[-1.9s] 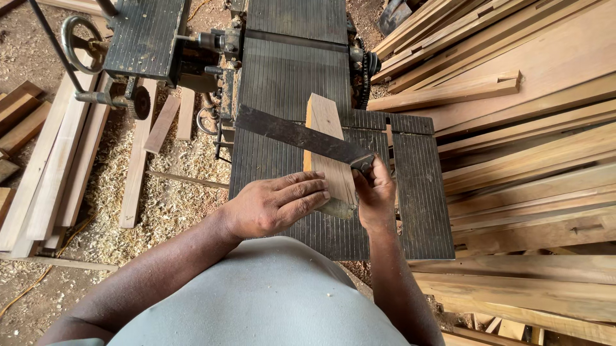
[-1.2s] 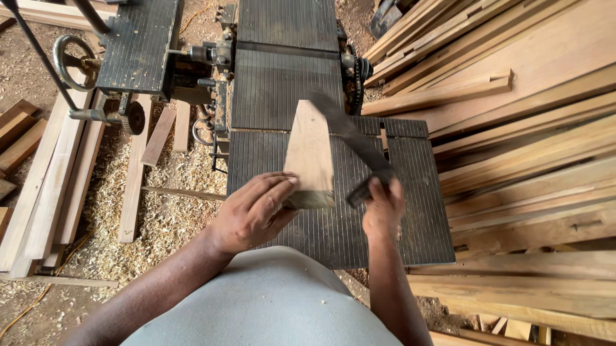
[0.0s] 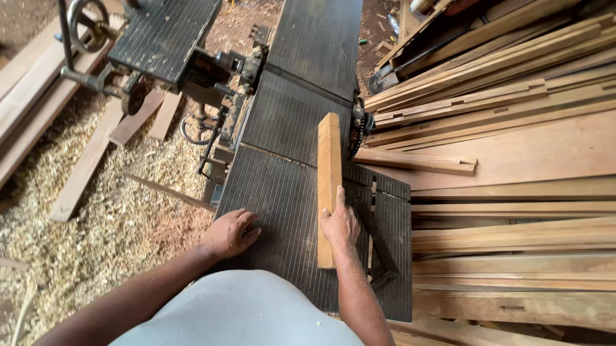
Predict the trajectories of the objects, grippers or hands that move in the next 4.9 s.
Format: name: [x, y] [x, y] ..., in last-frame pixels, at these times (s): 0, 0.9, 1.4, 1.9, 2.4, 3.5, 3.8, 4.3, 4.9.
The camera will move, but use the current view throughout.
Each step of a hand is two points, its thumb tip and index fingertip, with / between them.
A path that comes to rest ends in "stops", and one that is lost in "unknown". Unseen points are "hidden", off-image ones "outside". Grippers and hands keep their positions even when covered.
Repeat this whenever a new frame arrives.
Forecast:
short wooden board: [330, 187] [329, 128] [330, 109] [331, 93] [336, 88] [350, 96] [351, 93] [323, 105] [308, 164]
left hand: [260, 232]/[257, 217] [257, 229]/[256, 221] [259, 227]/[259, 217] [261, 223]/[259, 216] [261, 222]/[260, 215] [261, 226]/[263, 217] [257, 235]/[259, 224] [251, 217]/[247, 210] [307, 233]/[292, 164]
right hand: [326, 210]/[345, 186] [325, 153]/[342, 131] [327, 131]/[343, 110] [330, 113]/[345, 91] [340, 95]/[353, 74] [353, 75]/[359, 72] [351, 79]/[357, 69] [333, 133]/[317, 130] [309, 197]/[291, 183]

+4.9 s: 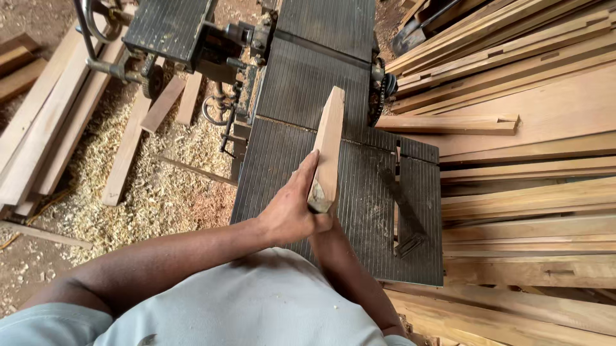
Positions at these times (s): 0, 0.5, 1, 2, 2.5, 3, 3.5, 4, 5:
short wooden board: [328, 146] [326, 147] [323, 141] [353, 179] [353, 179] [357, 176] [359, 174] [365, 162] [362, 158]
metal try square: [401, 207] [399, 215] [395, 205] [318, 146] [320, 147] [319, 147] [351, 127] [330, 114] [322, 111]
left hand: [331, 219]/[311, 148] [330, 204]/[306, 132] [319, 195]/[311, 139] [332, 229]/[342, 204] [331, 231]/[341, 206] [332, 231]/[344, 204] [330, 226]/[345, 193] [339, 220]/[348, 187] [341, 218]/[347, 187]
right hand: [332, 181]/[312, 166] [397, 238]/[419, 241] [398, 239]/[403, 247] [364, 194]/[372, 179] [362, 195]/[372, 179] [363, 194]/[374, 180] [376, 172]/[380, 167] [355, 143]/[359, 139] [345, 138]/[352, 128]

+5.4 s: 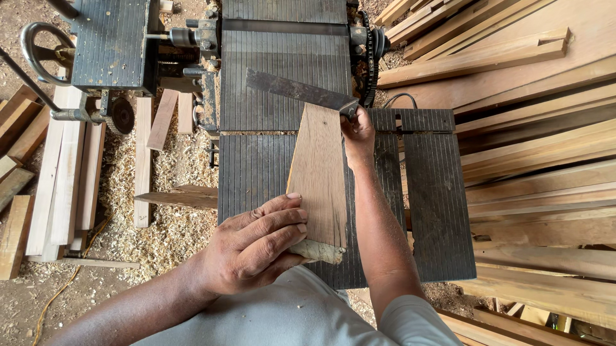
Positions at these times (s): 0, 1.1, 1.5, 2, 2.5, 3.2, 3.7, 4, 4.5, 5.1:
short wooden board: [320, 175] [301, 189] [312, 183] [294, 221] [297, 177] [308, 136] [303, 98] [306, 82] [304, 49] [302, 19]
metal try square: [305, 92] [397, 159] [410, 192] stops
left hand: [308, 262]/[301, 228] [296, 275]/[288, 243] [288, 282]/[268, 235] [275, 265]/[262, 199] [322, 206]/[295, 187] [241, 202]/[236, 191] [244, 198]/[242, 187] [246, 197]/[245, 187] [249, 196]/[246, 187] [248, 192]/[243, 181]
right hand: [339, 119]/[345, 104] [417, 199]/[421, 196] [375, 197]/[384, 183] [317, 257]/[294, 233] [317, 201]/[322, 186] [307, 158]/[319, 124] [305, 119]/[315, 84] [308, 103]/[316, 68] [307, 71]/[315, 35] [304, 32]/outside

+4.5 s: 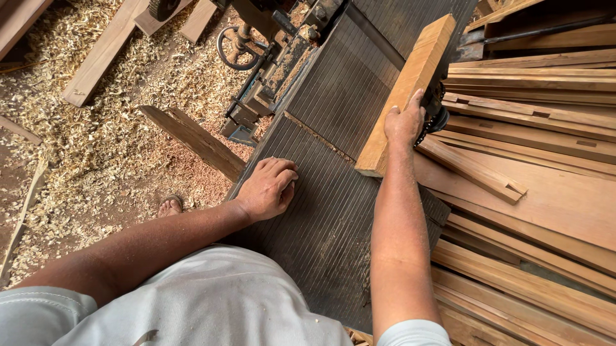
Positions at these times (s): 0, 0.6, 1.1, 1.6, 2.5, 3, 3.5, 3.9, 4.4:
short wooden board: [408, 91] [420, 61] [425, 67] [424, 70] [392, 159] [360, 213] [374, 243] [375, 256] [404, 294]
metal try square: [389, 252] [389, 252] [389, 252] [389, 252] [389, 252] [389, 252] [391, 239] [402, 251] [402, 235]
left hand: [290, 186]/[294, 177] [291, 182]/[297, 172] [294, 180]/[300, 169] [292, 183]/[300, 170] [301, 179]/[298, 171] [340, 276]/[328, 282] [347, 251]/[337, 268] [352, 275]/[338, 249] [395, 324]/[384, 270]
right hand: [395, 109]/[425, 90] [413, 73]/[442, 55] [429, 59]/[456, 41] [439, 50]/[449, 38] [389, 185]/[380, 167] [355, 216]/[346, 198] [378, 262]/[386, 275] [393, 283]/[400, 281] [418, 302]/[432, 282]

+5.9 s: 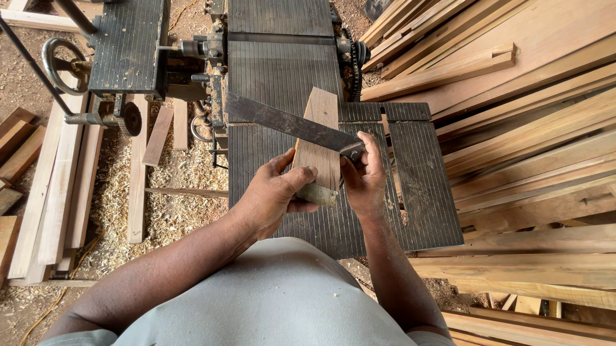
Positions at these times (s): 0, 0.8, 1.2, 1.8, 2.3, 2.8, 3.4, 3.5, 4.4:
short wooden board: [318, 147] [314, 135] [318, 136] [317, 136] [317, 136] [317, 127] [308, 143] [316, 140] [326, 119]
metal try square: [296, 126] [311, 93] [304, 94] [304, 98] [303, 95] [386, 132] [411, 205] stops
left hand: [311, 170]/[295, 154] [302, 158]/[287, 143] [308, 161]/[289, 147] [306, 161]/[289, 145] [307, 164]/[287, 148] [277, 119]/[298, 130] [250, 107]/[295, 130] [252, 109]/[298, 130] [312, 165]/[300, 141]
right hand: [342, 159]/[362, 131] [339, 111]/[350, 97] [333, 115]/[347, 97] [332, 116]/[336, 106] [331, 113]/[336, 103] [394, 164]/[399, 162] [347, 174]/[373, 148] [319, 174]/[343, 130] [318, 172]/[365, 131]

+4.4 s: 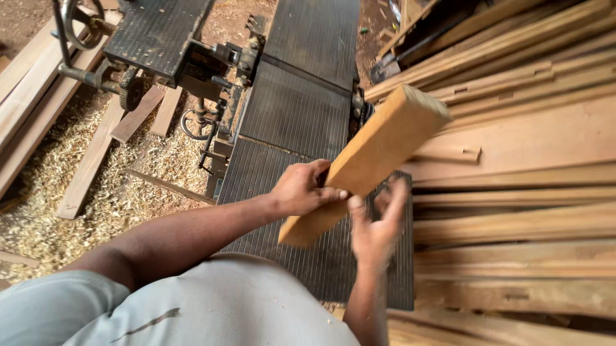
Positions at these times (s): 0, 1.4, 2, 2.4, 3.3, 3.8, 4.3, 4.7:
short wooden board: [366, 161] [311, 136] [310, 105] [312, 78] [333, 58] [328, 48] [326, 145] [302, 178]
left hand: [342, 196]/[333, 170] [258, 181]/[254, 169] [255, 177]/[252, 167] [253, 175]/[249, 164] [260, 177]/[257, 164] [256, 208]/[260, 204] [266, 168]/[259, 165] [278, 222]/[291, 214]
right hand: [350, 205]/[396, 183] [302, 142]/[315, 127] [303, 109]/[316, 96] [306, 80]/[318, 69] [325, 48]/[334, 39] [318, 47]/[335, 38] [345, 167]/[321, 158] [319, 189]/[308, 185]

